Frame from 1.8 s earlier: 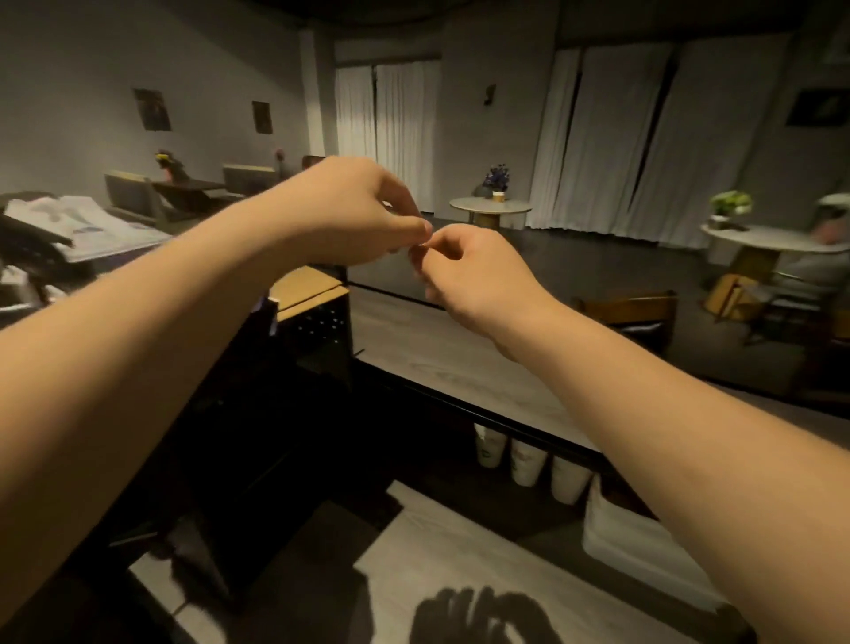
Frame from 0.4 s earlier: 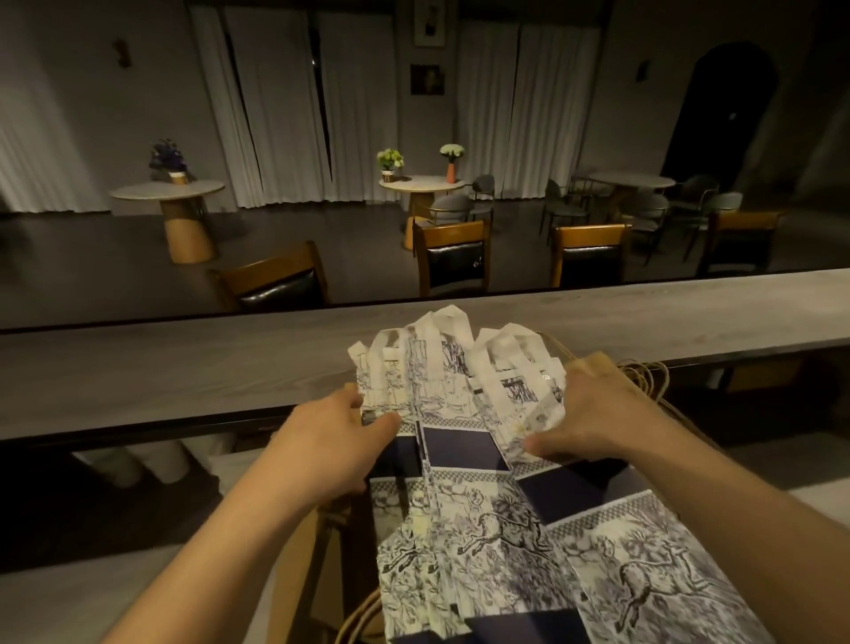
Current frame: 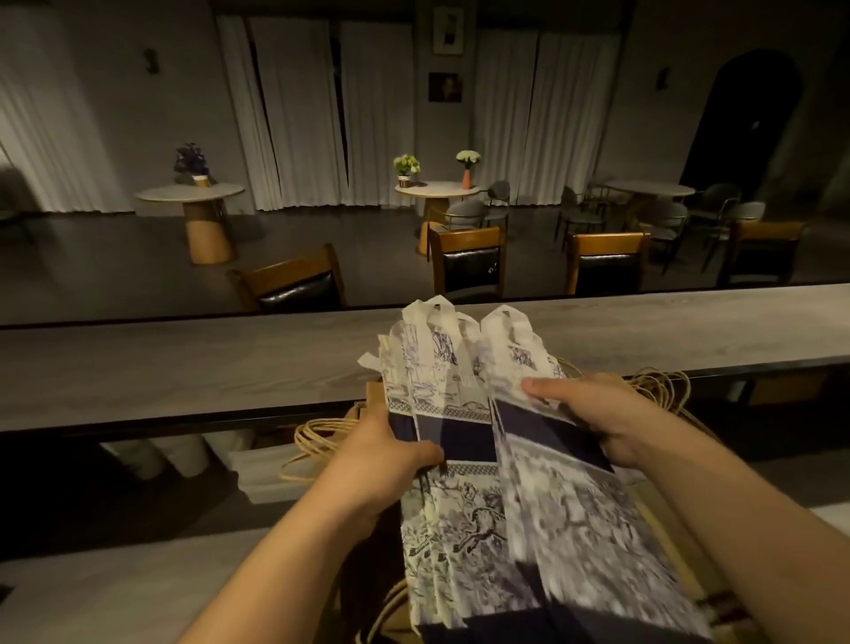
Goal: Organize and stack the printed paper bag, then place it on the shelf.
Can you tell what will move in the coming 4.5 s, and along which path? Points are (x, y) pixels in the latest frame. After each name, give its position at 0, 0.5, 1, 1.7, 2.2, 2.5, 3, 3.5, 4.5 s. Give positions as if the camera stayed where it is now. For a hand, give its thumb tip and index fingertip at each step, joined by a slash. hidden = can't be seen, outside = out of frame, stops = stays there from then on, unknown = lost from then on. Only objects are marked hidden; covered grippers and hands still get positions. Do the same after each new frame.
stack of blue-and-white printed bags: (498, 485) (447, 471) (324, 447) (35, 575) outside outside outside outside outside
left hand: (439, 458)/(433, 418) (417, 428)/(423, 397) (300, 372)/(295, 358) outside/(59, 504) outside outside outside outside outside
right hand: (516, 402)/(535, 413) (434, 345)/(481, 356) (307, 351)/(323, 336) (3, 517)/(8, 486) outside outside outside outside outside

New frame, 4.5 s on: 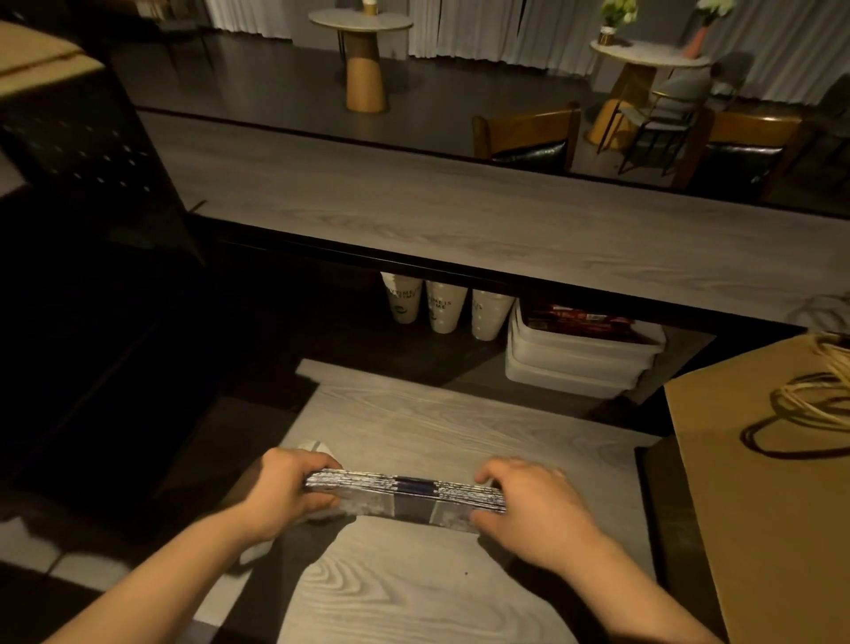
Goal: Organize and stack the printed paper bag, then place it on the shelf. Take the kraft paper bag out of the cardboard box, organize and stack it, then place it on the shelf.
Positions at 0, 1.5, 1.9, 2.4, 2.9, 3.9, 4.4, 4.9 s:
stack of blue-and-white printed bags: (414, 498) (395, 309) (354, 171) outside outside outside outside hidden
left hand: (339, 508)/(340, 482) (301, 260)/(290, 235) (175, 42)/(182, 9) unknown
right hand: (467, 513)/(474, 481) (347, 207)/(332, 190) outside outside outside outside outside outside

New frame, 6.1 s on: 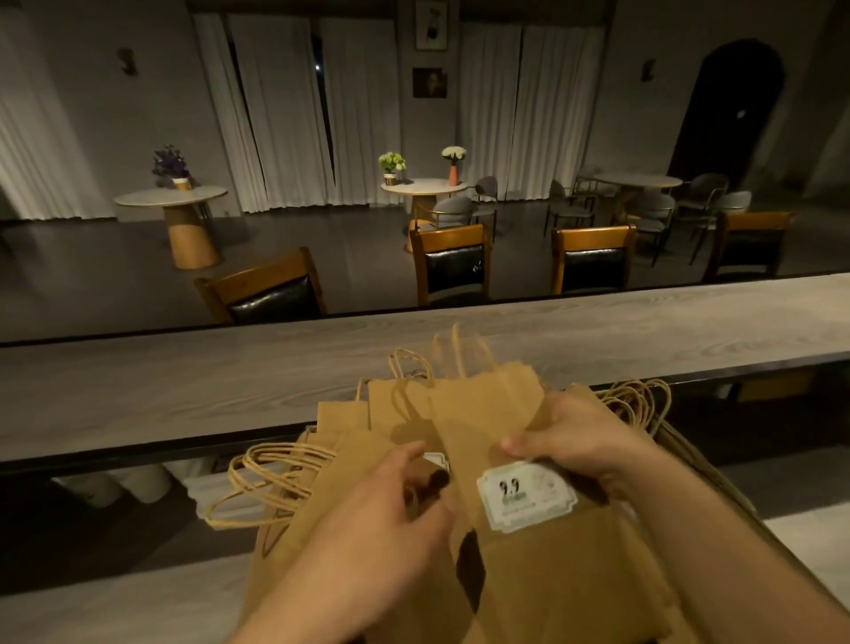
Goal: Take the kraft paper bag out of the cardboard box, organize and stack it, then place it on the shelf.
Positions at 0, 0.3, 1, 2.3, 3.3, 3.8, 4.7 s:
thick stack of labeled kraft paper bags: (531, 511) (552, 480) (473, 509) (532, 453) (489, 480) (509, 479) (403, 487)
left hand: (457, 487)/(427, 431) (438, 556)/(425, 476) (367, 435)/(362, 422) (368, 437)/(368, 389) (341, 346)/(330, 292) (387, 440)/(350, 402) (382, 461)/(357, 412)
right hand: (504, 453)/(516, 445) (531, 411)/(527, 395) (487, 426)/(457, 426) (523, 391)/(513, 383) (487, 416)/(486, 368) (513, 436)/(520, 437) (417, 425)/(421, 387)

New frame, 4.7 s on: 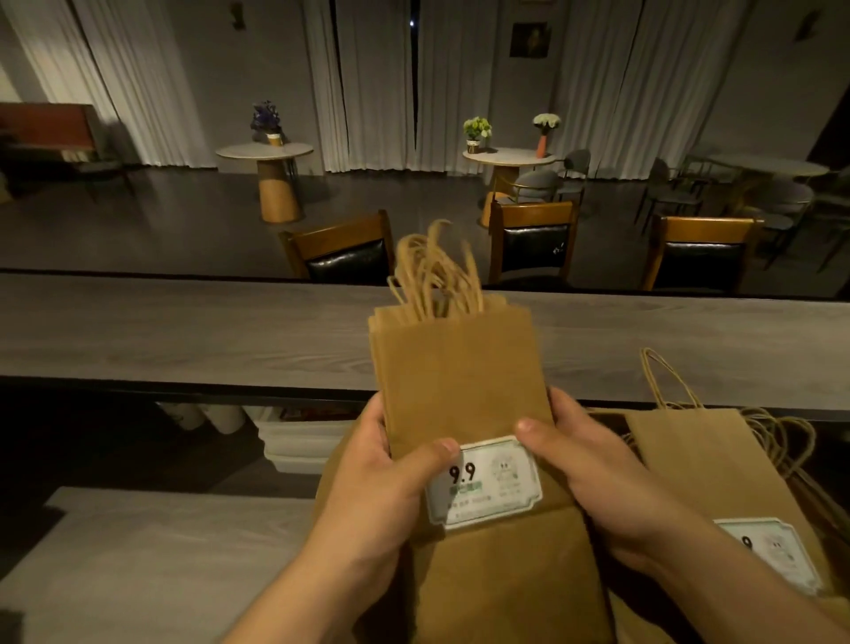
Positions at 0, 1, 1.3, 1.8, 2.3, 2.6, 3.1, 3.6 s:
thick stack of labeled kraft paper bags: (485, 491) (45, 528) (43, 585) (63, 633) (68, 639) outside outside outside
left hand: (458, 454)/(437, 397) outside/(27, 445) outside outside/(66, 575) outside/(35, 604) outside/(33, 596) outside/(14, 627) outside/(12, 628)
right hand: (503, 423)/(508, 381) outside (5, 555)/(2, 523) (55, 640)/(59, 605) outside/(153, 595) outside/(172, 600) outside/(172, 612) (77, 635)/(69, 610)

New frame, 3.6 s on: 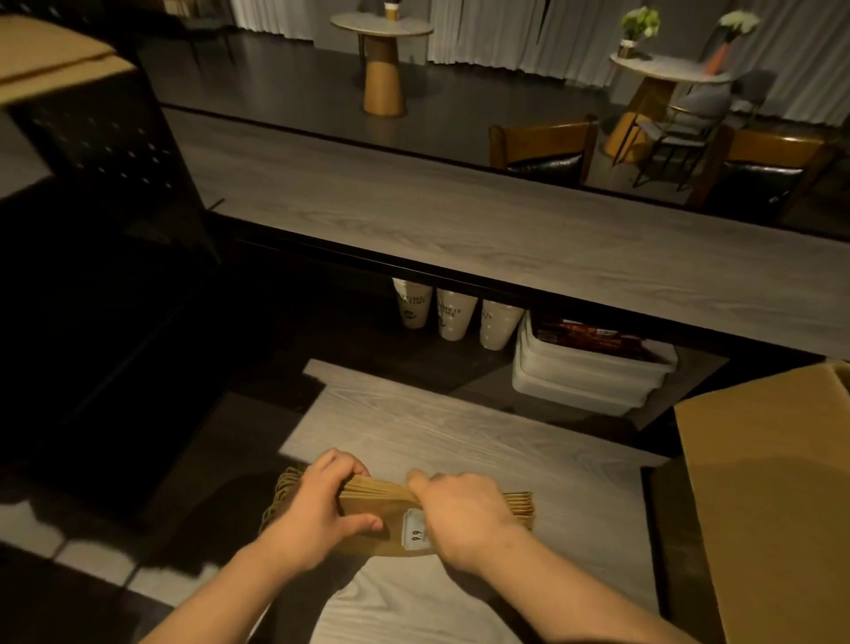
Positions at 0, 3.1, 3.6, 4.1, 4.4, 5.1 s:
thick stack of labeled kraft paper bags: (418, 518) hidden outside outside outside hidden

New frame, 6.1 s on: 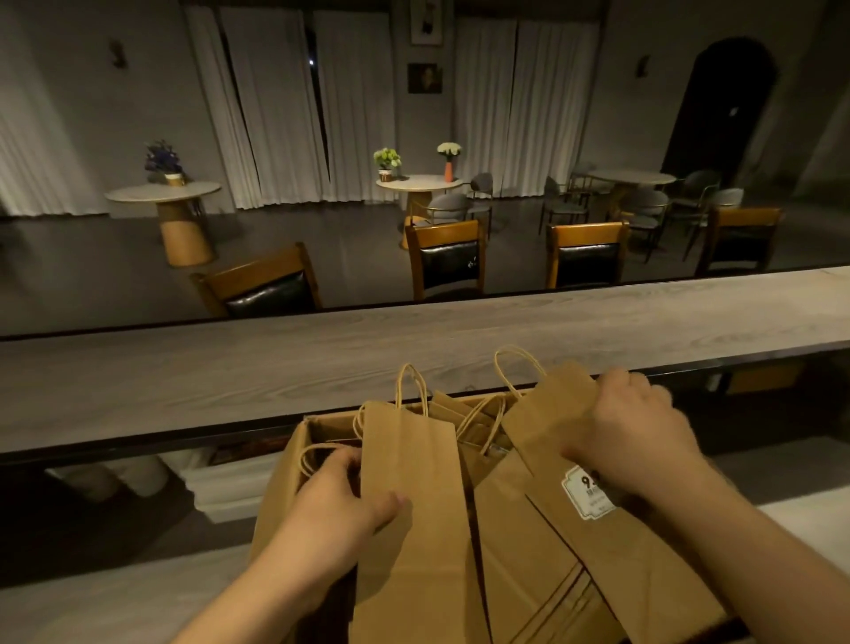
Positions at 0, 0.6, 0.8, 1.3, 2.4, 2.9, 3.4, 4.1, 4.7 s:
small bunch of labeled kraft paper bags: (604, 505) (536, 503) (568, 462) (557, 471) (552, 473) (504, 481) (457, 490) (481, 461) (446, 485)
small bunch of plain kraft paper bags: (471, 445) (471, 445) (471, 445) (415, 473) (404, 424) (384, 460) (362, 498) (299, 486) (337, 513)
left hand: (407, 481)/(373, 456) (431, 367)/(477, 398) (403, 430)/(411, 450) (407, 445)/(380, 452) (333, 385)/(351, 392) unknown
right hand: (561, 445)/(602, 395) (487, 424)/(482, 412) (545, 395)/(530, 372) (530, 414)/(527, 403) (534, 417)/(535, 403) unknown

